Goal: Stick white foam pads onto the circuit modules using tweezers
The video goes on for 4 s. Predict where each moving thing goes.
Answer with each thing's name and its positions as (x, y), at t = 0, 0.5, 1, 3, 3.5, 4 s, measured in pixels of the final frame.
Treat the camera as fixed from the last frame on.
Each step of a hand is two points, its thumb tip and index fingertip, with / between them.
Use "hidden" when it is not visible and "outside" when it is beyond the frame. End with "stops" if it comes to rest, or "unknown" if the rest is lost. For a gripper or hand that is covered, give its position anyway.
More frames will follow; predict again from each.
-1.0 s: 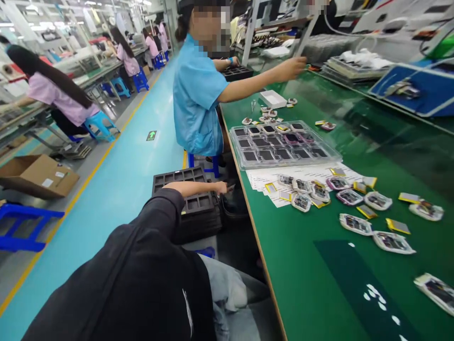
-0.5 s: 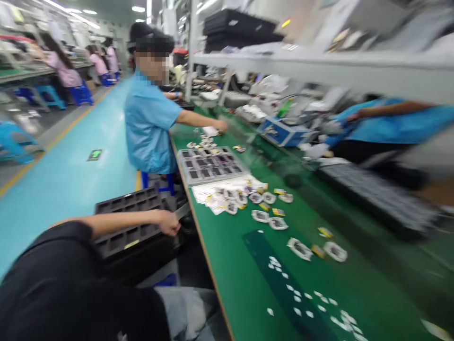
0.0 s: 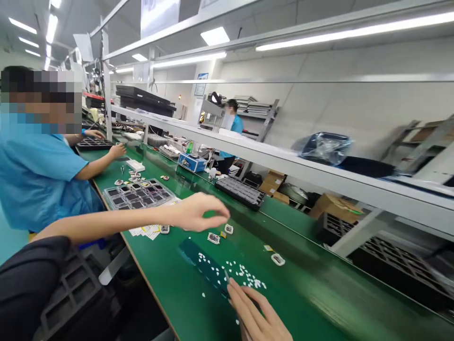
metal tweezers: (228, 278) (230, 284) (230, 281) (225, 274) (232, 276) (296, 273)
left hand: (226, 220)/(228, 221) (318, 211)/(313, 205) (140, 228)/(142, 219) unknown
right hand: (239, 309)/(226, 285) (237, 302)/(230, 288) (242, 301)/(235, 285) (223, 304)/(216, 284) (232, 296)/(221, 278) (296, 283)/(296, 272)

